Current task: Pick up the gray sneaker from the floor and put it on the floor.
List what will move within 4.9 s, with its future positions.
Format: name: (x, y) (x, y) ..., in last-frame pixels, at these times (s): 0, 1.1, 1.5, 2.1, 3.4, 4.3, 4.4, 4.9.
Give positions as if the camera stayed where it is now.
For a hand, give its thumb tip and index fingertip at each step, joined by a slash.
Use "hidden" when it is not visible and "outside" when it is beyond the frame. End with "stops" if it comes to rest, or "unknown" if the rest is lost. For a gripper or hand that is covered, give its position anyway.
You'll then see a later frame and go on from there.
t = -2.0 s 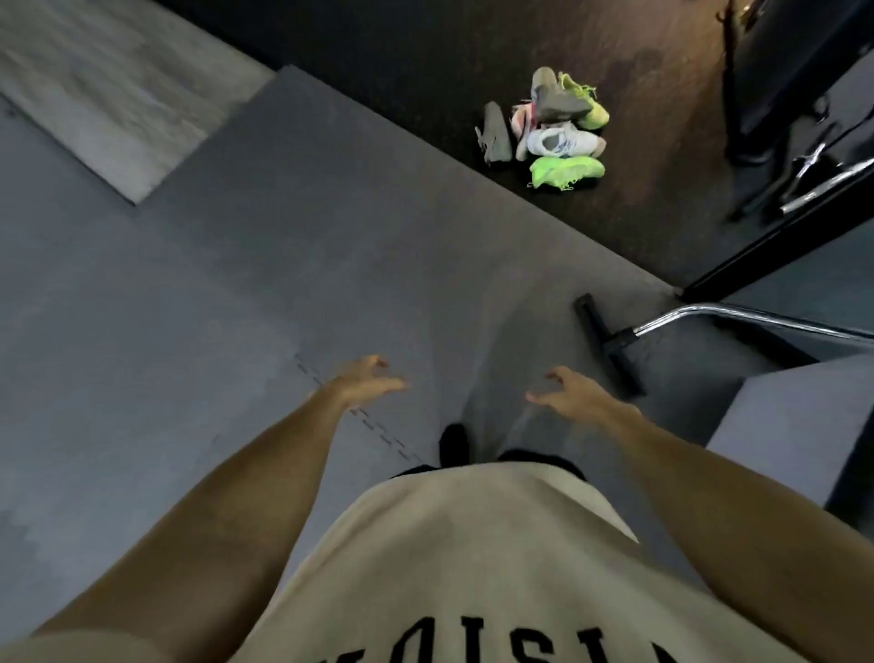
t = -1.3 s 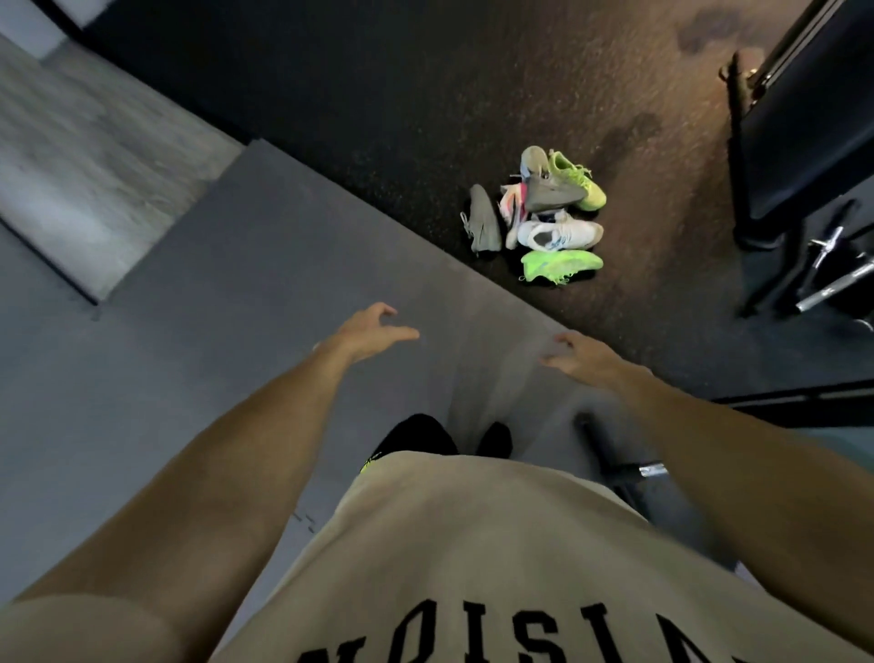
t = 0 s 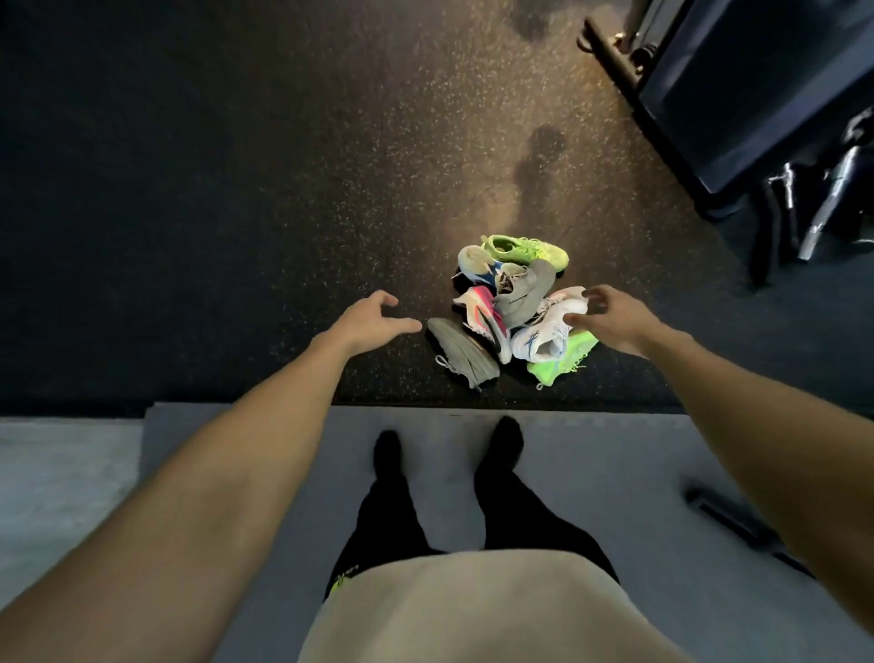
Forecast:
gray sneaker: (463, 353) (463, 353) (463, 353) (464, 348) (345, 324) (315, 339) (316, 339) (325, 348)
gray sneaker: (524, 291) (524, 291) (515, 298) (518, 290) (396, 287) (352, 313) (353, 314) (346, 305)
left hand: (422, 320)/(397, 304) (446, 356)/(438, 356) (460, 379)/(448, 384) (474, 368)/(471, 377) (346, 344)/(354, 337) (330, 361)/(323, 345) (340, 358)/(326, 340) (392, 336)/(394, 319)
right hand: (558, 316)/(578, 298) (506, 331)/(518, 323) (494, 300)/(510, 285) (496, 318)/(504, 291) (382, 340)/(388, 331) (346, 359)/(342, 349) (346, 360)/(342, 346) (414, 329)/(413, 306)

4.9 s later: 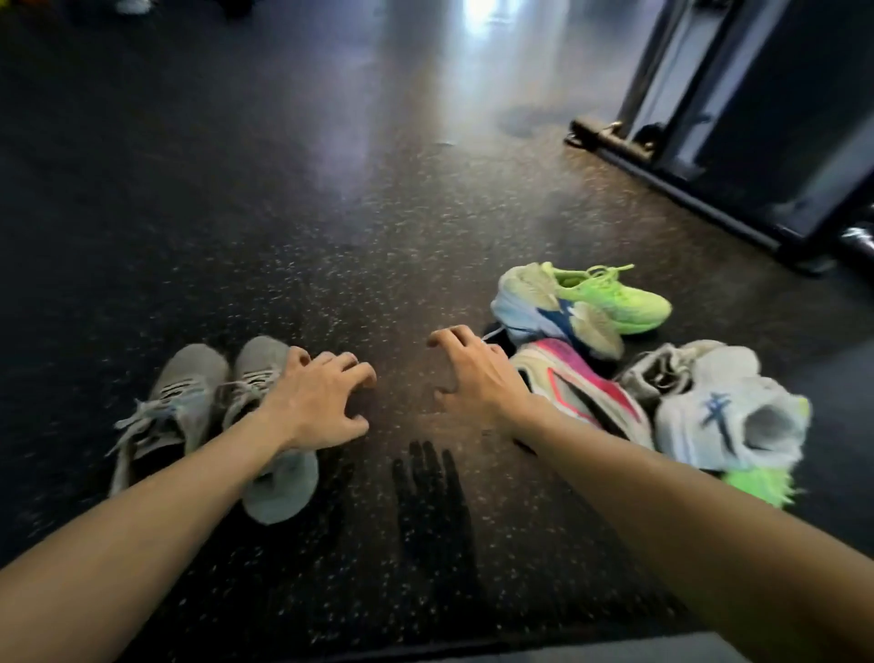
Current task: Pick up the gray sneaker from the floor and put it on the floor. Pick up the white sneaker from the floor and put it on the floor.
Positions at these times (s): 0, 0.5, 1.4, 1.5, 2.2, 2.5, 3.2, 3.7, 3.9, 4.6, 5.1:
white sneaker with blue stripes: (553, 314) (553, 314) (552, 315) (552, 316) (565, 336) (572, 333) (489, 308) (369, 388) (348, 408) (345, 422) (342, 413)
white sneaker with blue stripes: (731, 417) (731, 417) (712, 413) (712, 413) (718, 411) (733, 411) (647, 327) (479, 369) (446, 398) (414, 425) (412, 425)
left hand: (380, 415)/(383, 379) (523, 377)/(524, 351) (499, 312)/(500, 285) (499, 313)/(507, 288) (557, 306)/(552, 324) (570, 320)/(565, 316) (496, 345)/(485, 330) (396, 437)/(387, 427) (378, 461)/(368, 447) (400, 418)/(390, 409) (528, 387)/(528, 363)
right hand: (439, 390)/(437, 336) (664, 378)/(685, 337) (697, 423)/(720, 439) (697, 423)/(720, 439) (689, 431)/(711, 436) (698, 437)/(736, 445) (608, 378)/(640, 376) (450, 432)/(473, 422) (424, 459)/(439, 449) (417, 472)/(419, 452) (598, 397)/(609, 375)

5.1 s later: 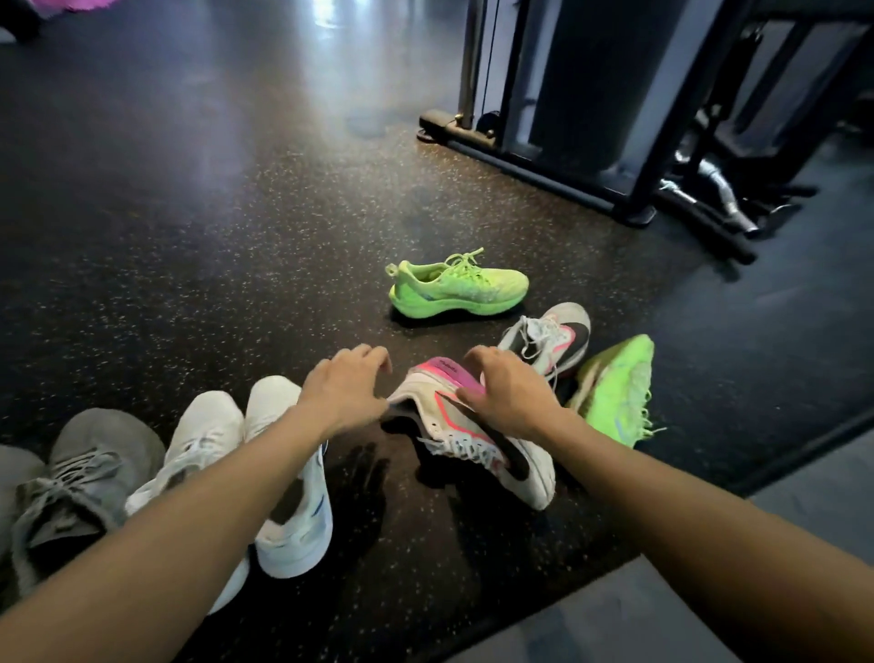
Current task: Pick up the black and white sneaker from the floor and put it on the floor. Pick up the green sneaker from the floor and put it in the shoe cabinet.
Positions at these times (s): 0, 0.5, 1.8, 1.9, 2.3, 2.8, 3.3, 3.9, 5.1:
black and white sneaker with pink trim: (471, 431) (481, 429) (351, 411) (349, 419) (363, 448) (373, 442) (369, 455) (370, 439) (370, 439)
black and white sneaker with pink trim: (546, 343) (538, 342) (478, 360) (457, 374) (425, 414) (435, 426) stops
left hand: (389, 396)/(386, 370) (408, 397)/(426, 378) (336, 439)/(335, 433) (328, 457)/(334, 448) (346, 480)/(332, 459) (359, 483)/(360, 468) (341, 458)/(335, 447) (370, 391)/(355, 364) (421, 299)/(427, 295)
right hand: (455, 388)/(464, 362) (500, 374)/(506, 358) (476, 420)/(482, 424) (455, 434)/(459, 438) (434, 467)/(437, 475) (448, 487)/(452, 488) (437, 492)/(447, 490) (446, 413)/(464, 367) (589, 471)/(611, 453)

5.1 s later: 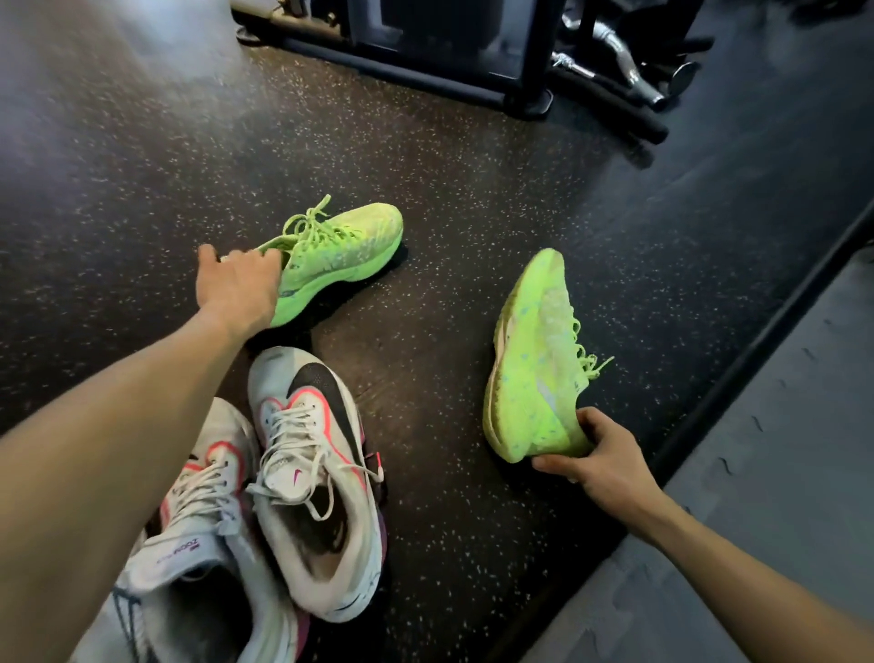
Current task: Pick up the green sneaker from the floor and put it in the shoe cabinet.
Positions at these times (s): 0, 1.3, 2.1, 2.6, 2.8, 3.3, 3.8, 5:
neon green sneaker: (325, 256) (411, 414) (417, 436) (404, 377) (366, 250) hidden hidden hidden
neon green sneaker: (538, 362) (504, 410) (514, 440) (525, 398) (565, 231) hidden hidden hidden
left hand: (264, 283)/(271, 275) (475, 474)/(468, 439) (470, 536)/(453, 513) (443, 468)/(436, 461) (417, 397)/(408, 383) unknown
right hand: (530, 468)/(552, 434) (548, 457)/(521, 441) (517, 533)/(520, 484) (545, 446)/(540, 443) (578, 362)/(575, 356) unknown

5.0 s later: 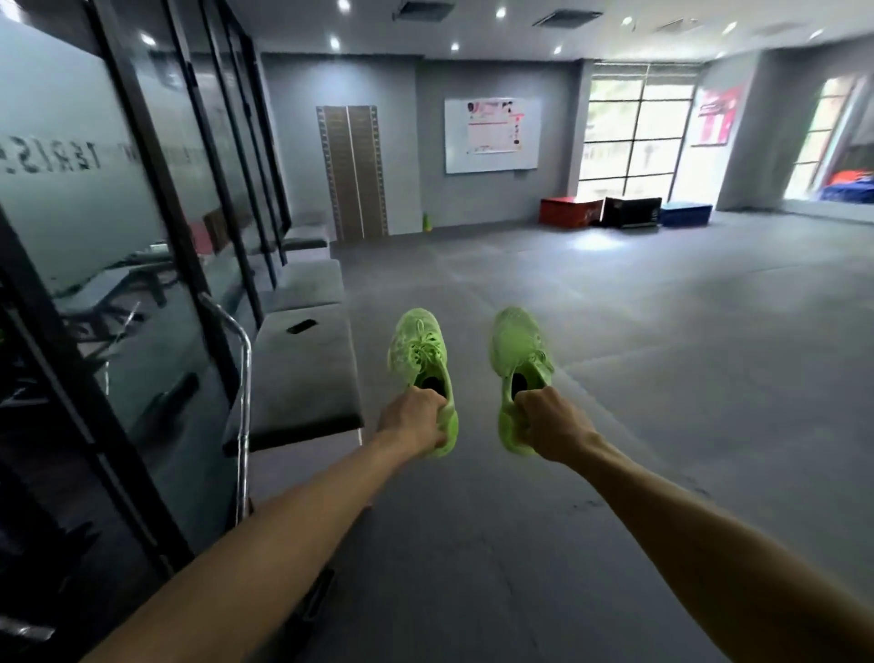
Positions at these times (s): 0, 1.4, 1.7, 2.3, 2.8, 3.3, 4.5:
neon green sneaker: (422, 372) (508, 243) (471, 230) (385, 244) (374, 259) (401, 282) (379, 426)
neon green sneaker: (520, 372) (544, 241) (501, 231) (407, 234) (370, 252) (388, 279) (373, 415)
left hand: (447, 434)/(439, 424) (512, 266)/(511, 261) (477, 252)/(476, 246) (402, 256)/(398, 255) (397, 269)/(398, 262) (421, 290)/(424, 281) (399, 423)/(395, 423)
right hand: (528, 420)/(525, 421) (550, 257)/(548, 256) (510, 246)/(508, 246) (425, 242)/(421, 242) (395, 255)/(391, 255) (410, 278)/(408, 279) (392, 409)/(386, 413)

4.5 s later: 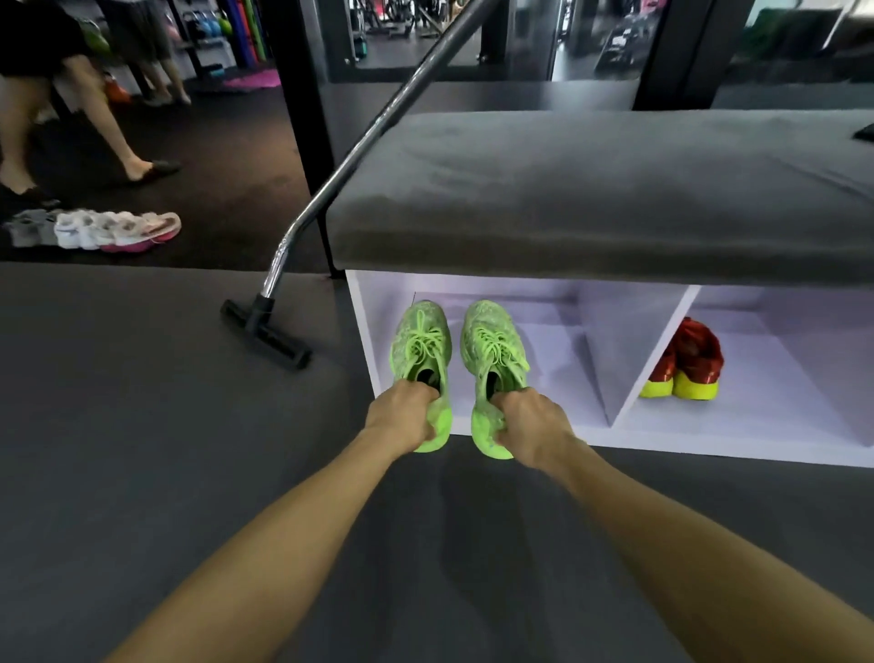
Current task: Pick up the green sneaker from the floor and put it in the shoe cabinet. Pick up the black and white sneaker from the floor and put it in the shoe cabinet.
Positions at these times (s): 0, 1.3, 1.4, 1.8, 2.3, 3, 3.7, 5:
neon green sneaker: (422, 366) (424, 333) (421, 341) (421, 341) (421, 341) (421, 341) (421, 341) hidden
neon green sneaker: (494, 369) (460, 334) (462, 342) (462, 342) (462, 342) (462, 342) (462, 342) hidden
left hand: (429, 434)/(427, 419) (428, 384)/(426, 346) (428, 388)/(425, 349) (418, 423)/(409, 375) (316, 175)/(281, 110) unknown
right hand: (505, 425)/(493, 406) (449, 383)/(454, 347) (447, 384)/(454, 346) (448, 419)/(453, 363) (402, 174)/(415, 93) unknown

